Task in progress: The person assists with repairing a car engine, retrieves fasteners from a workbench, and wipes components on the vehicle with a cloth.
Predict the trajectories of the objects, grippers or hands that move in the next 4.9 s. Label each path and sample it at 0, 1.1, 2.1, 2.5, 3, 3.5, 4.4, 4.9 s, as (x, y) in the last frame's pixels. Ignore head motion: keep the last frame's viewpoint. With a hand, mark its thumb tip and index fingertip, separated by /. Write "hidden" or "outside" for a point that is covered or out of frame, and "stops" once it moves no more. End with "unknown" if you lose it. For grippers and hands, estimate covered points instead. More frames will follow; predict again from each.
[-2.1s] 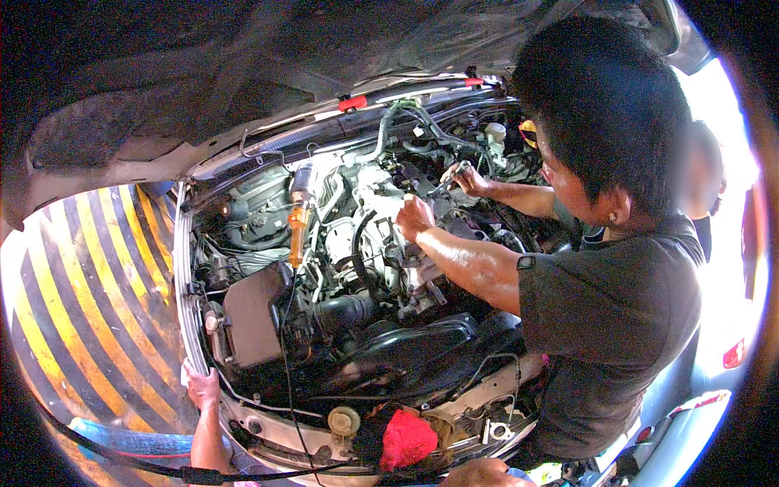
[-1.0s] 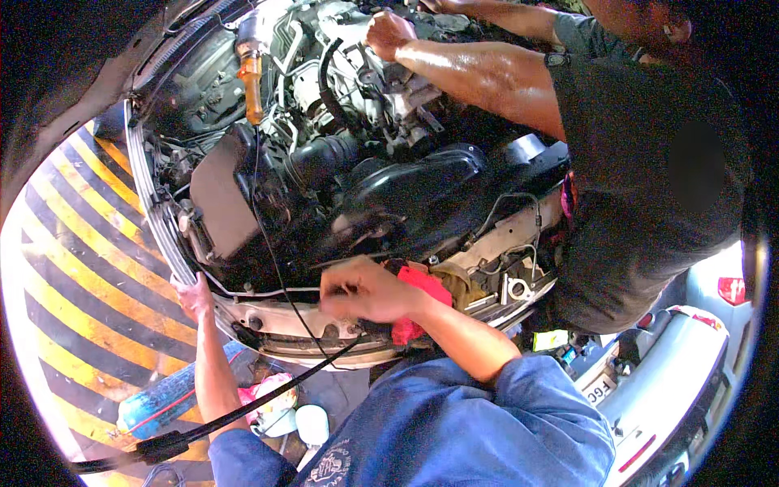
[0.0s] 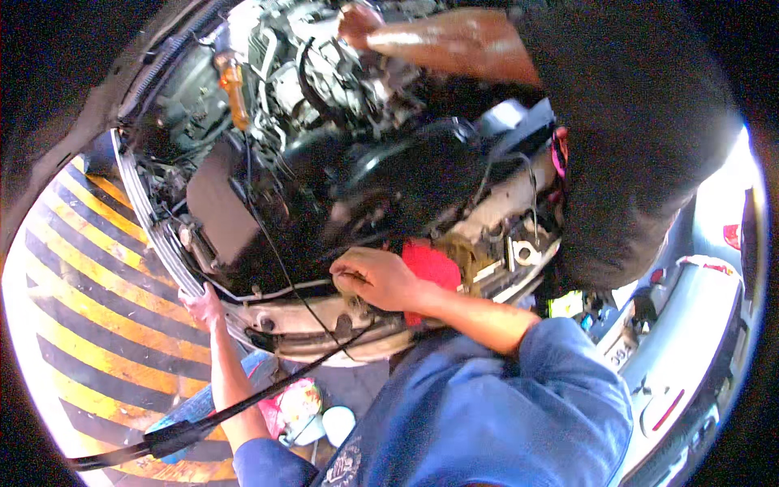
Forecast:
red and black cloth: (421, 275) (405, 280) (440, 272) (432, 282) (405, 319) (417, 284) (435, 277) (436, 274)
right hand: (343, 279)/(339, 269) (411, 284)/(420, 242) (464, 252)/(479, 234) (464, 275)/(467, 258) (437, 317)/(434, 299) (420, 272)/(421, 258) (395, 277)/(399, 272) (395, 277)/(399, 272)

